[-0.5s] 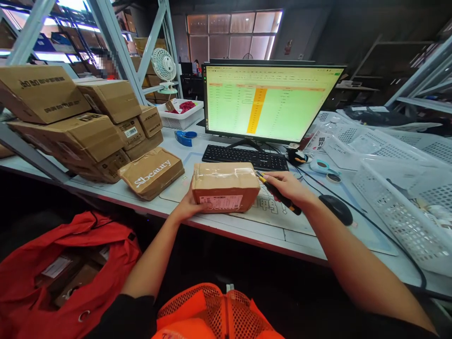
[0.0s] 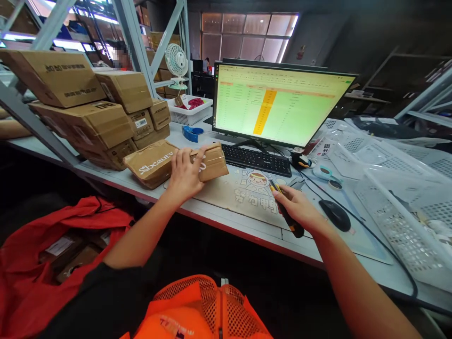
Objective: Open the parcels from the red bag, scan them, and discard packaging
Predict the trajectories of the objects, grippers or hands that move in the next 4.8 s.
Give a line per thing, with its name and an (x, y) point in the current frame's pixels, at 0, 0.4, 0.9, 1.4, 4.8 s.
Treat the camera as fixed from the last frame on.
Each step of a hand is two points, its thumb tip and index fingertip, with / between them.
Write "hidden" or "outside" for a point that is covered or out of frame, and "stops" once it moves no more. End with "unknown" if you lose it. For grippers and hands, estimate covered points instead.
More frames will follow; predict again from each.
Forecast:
taped cardboard box with pink label: (210, 163) (222, 170) (216, 165) (219, 188) (213, 181)
yellow and black utility knife: (286, 209) (242, 172) (253, 189) (234, 177) (282, 210)
left hand: (203, 179)/(206, 148) (209, 184)/(220, 154) (208, 183)/(212, 150) (202, 201)/(203, 157) unknown
right hand: (270, 189)/(270, 195) (241, 176)/(240, 160) (250, 191)/(246, 177) (235, 181)/(223, 170) unknown

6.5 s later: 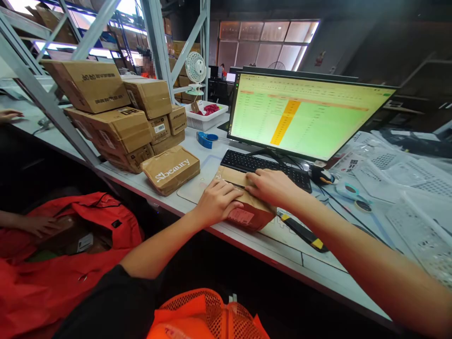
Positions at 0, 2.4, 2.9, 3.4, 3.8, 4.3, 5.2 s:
gray handheld barcode scanner: (322, 220) (322, 220) (322, 220) (315, 215) (316, 222) (329, 251) (333, 217)
white product box: hidden hidden hidden (217, 182) (237, 176) (246, 178) (232, 181)

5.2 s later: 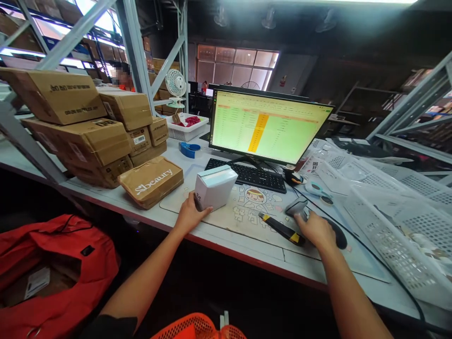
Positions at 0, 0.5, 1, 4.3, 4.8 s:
brown cardboard box with beauty logo: (151, 181) (151, 181) (151, 181) (224, 221) (225, 223)
gray handheld barcode scanner: (299, 209) (297, 209) (297, 209) (284, 185) (268, 185)
left hand: (209, 207)/(197, 194) (209, 207)/(198, 194) (210, 208)/(199, 193) (207, 247)/(221, 238) (206, 248)/(219, 238)
right hand: (296, 213)/(305, 214) (256, 185)/(260, 179) (228, 182)/(230, 161) (280, 202)/(298, 204) (267, 196)/(278, 199)

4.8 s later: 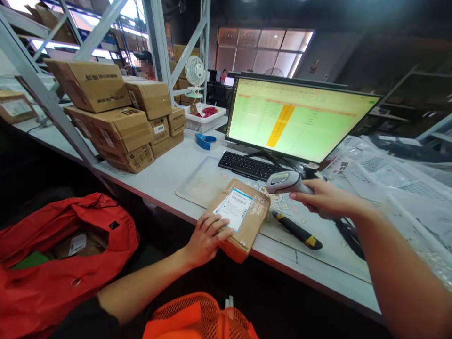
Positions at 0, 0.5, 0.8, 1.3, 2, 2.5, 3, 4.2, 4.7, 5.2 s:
brown cardboard box with beauty logo: (238, 217) (224, 187) (220, 186) (223, 187) (219, 173) (222, 190) (216, 180) (231, 199) (232, 204) (229, 200)
yellow and black utility knife: (297, 230) (297, 230) (297, 230) (297, 230) (289, 220) (248, 216) (262, 230) (283, 177) (214, 179) (269, 209)
gray handheld barcode scanner: (288, 184) (318, 205) (318, 209) (318, 216) (318, 231) stops
left hand: (218, 238)/(231, 231) (212, 199)/(198, 175) (212, 198)/(200, 179) (212, 198)/(200, 178) (210, 189)/(203, 162) (209, 201)/(222, 176) (208, 194)/(207, 167) (210, 212)/(210, 189) (206, 214)/(210, 189) (208, 212)/(203, 177)
right hand: (285, 194)/(297, 199) (315, 211)/(324, 216) (285, 190)/(285, 191) (278, 184)/(278, 185) (293, 218)/(288, 208) (252, 205)/(246, 187) (264, 221)/(258, 200) (271, 181)/(272, 177) (215, 185)/(223, 181) unknown

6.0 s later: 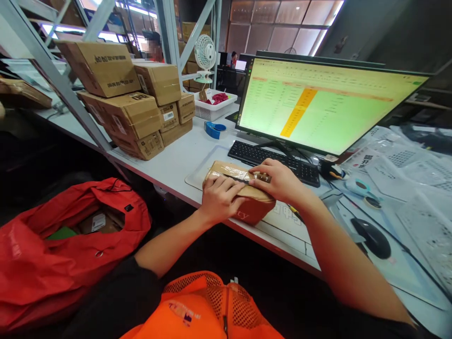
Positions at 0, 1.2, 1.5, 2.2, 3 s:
brown cardboard box with beauty logo: (242, 192) (238, 194) (239, 192) (305, 264) (340, 307)
left hand: (243, 194)/(244, 184) (233, 186)/(247, 179) (236, 195)/(242, 182) unknown
right hand: (248, 180)/(248, 174) (252, 163)/(257, 174) (267, 154)/(262, 164) (368, 313)/(351, 257) outside/(405, 308)

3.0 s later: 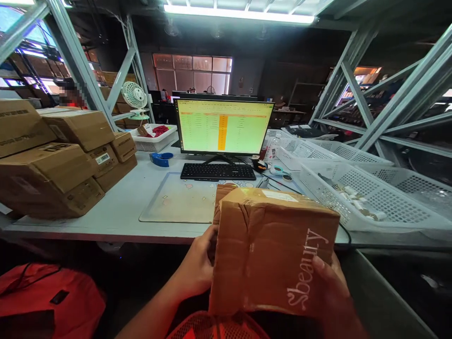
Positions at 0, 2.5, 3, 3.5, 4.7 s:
gray handheld barcode scanner: (268, 192) (268, 192) (263, 188) (235, 165) (267, 192)
pale blue and pink product box: hidden hidden (196, 189) (204, 203) (197, 187)
right hand: (309, 251)/(302, 232) (306, 207)/(305, 202) (263, 198)/(270, 196) (235, 171)/(247, 176) (233, 182)/(233, 176)

